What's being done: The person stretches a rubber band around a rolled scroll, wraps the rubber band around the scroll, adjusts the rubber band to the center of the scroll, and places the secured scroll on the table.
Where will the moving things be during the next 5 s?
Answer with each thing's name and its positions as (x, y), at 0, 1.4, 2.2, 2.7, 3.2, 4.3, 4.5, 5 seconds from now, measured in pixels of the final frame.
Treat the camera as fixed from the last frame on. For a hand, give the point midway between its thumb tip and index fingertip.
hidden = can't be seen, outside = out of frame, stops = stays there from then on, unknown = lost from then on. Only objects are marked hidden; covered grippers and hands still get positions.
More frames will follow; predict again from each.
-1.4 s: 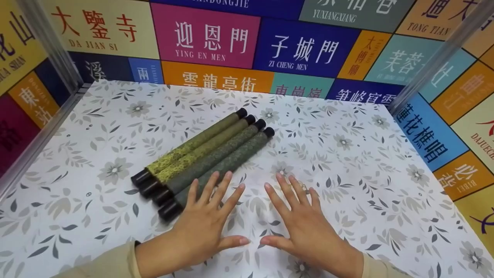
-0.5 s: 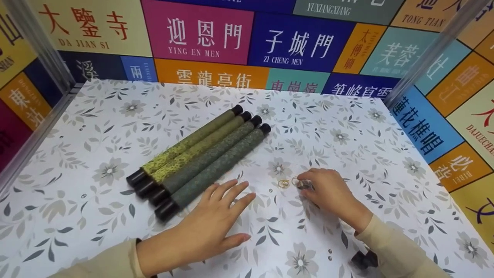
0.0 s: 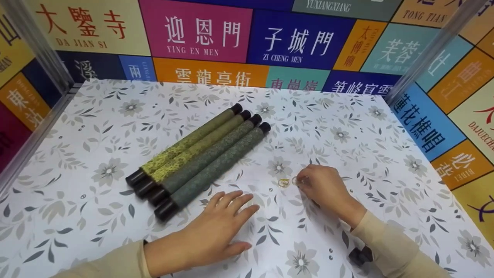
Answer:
yellow rubber band: (296, 181) (261, 219) (268, 223) (262, 220) (264, 223) (260, 230) (265, 222) (274, 209)
left hand: (260, 221) (259, 214) (271, 238) (273, 258) (259, 226) (232, 178) (223, 170) (218, 161)
right hand: (302, 178) (271, 217) (262, 225) (255, 205) (268, 232) (262, 233) (266, 221) (274, 209)

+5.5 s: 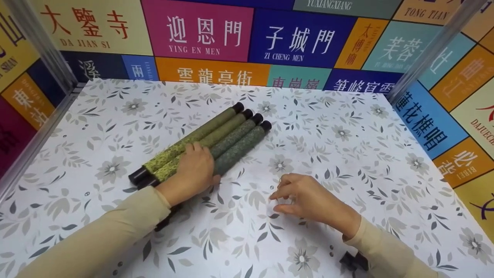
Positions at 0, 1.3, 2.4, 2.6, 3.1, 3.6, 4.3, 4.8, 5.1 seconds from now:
gray-green double-roll scroll: (212, 158) (218, 170) (216, 183) (217, 182) stops
yellow rubber band: (277, 201) (286, 187) (297, 179) (298, 176) (298, 177) (292, 180) (301, 167) (295, 182) (296, 184)
left hand: (217, 162) (227, 163) (223, 182) stops
right hand: (277, 201) (287, 188) (292, 175) (290, 171) (288, 173) (282, 180) (291, 160) (286, 171) (288, 174)

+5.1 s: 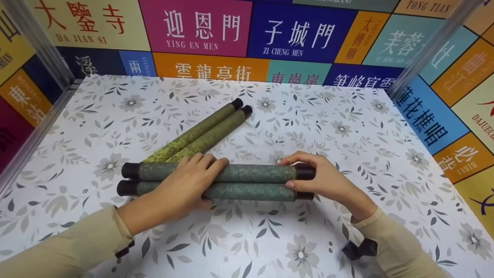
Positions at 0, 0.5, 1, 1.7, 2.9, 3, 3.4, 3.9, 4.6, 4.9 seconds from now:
gray-green double-roll scroll: (218, 181) (219, 182) (218, 181) (217, 178) (219, 185) (216, 188) (221, 191) (217, 180) (219, 198) (219, 203)
yellow rubber band: (295, 180) (296, 180) (294, 178) (290, 168) (284, 184) (283, 189) (288, 201) (281, 183) (278, 193) (266, 215)
left hand: (225, 179) (229, 180) (227, 179) (226, 176) (232, 185) (235, 187) (238, 190) (232, 181) (233, 198) (234, 205)
right hand: (287, 171) (290, 172) (294, 170) (291, 160) (294, 156) (293, 158) (287, 175) (294, 181) (279, 170) (281, 172)

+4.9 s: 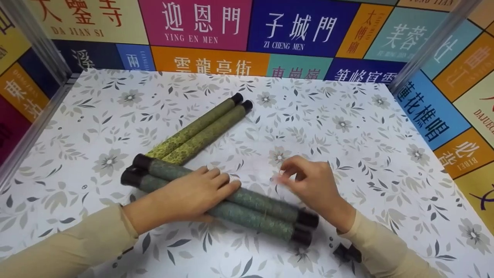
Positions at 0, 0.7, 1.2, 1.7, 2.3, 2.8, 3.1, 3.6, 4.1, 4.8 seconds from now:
gray-green double-roll scroll: (219, 199) (217, 193) (217, 193) (219, 194) (211, 184) (208, 183) stops
yellow rubber band: (266, 211) (273, 212) (276, 196) (283, 206) (281, 192) (279, 198) (277, 193) (292, 186) (288, 190) (283, 176)
left hand: (234, 201) (232, 196) (233, 192) (235, 195) (231, 184) (226, 180) stops
right hand: (282, 168) (279, 204) (286, 202) (289, 205) (272, 185) (275, 197) (276, 197) (285, 188) (290, 194) (296, 197)

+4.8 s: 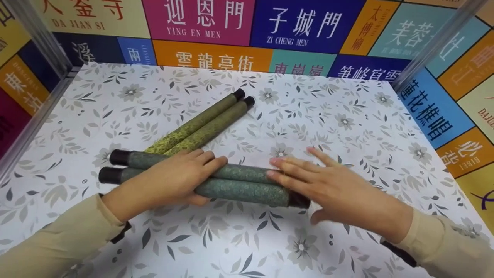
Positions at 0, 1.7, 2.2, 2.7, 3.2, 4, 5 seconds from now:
gray-green double-roll scroll: (206, 178) (202, 195) (193, 181) (196, 177) (190, 176) stops
yellow rubber band: (285, 173) (319, 145) (311, 157) (303, 168) (296, 178) (306, 165) (292, 176)
left hand: (225, 175) (213, 186) (208, 178) (211, 172) stops
right hand: (298, 194) (312, 166) (306, 161) (290, 174) (298, 178) (302, 175) (300, 169)

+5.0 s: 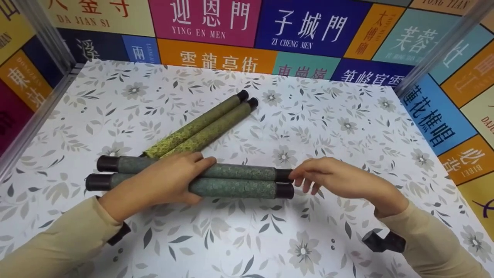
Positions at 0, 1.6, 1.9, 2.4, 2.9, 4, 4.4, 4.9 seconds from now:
gray-green double-roll scroll: (193, 178) (205, 185) (202, 189) (210, 172) (194, 178) (196, 184) (198, 188) (200, 188)
yellow rubber band: (294, 180) (305, 190) (301, 201) (299, 162) (281, 169) (277, 198) (276, 204) (278, 200)
left hand: (213, 175) (221, 182) (216, 186) (217, 169) (213, 174) (218, 182) (222, 189) (221, 187)
right hand: (302, 173) (285, 171) (278, 183) (282, 186) (283, 179) (270, 182) (286, 201) (281, 197)

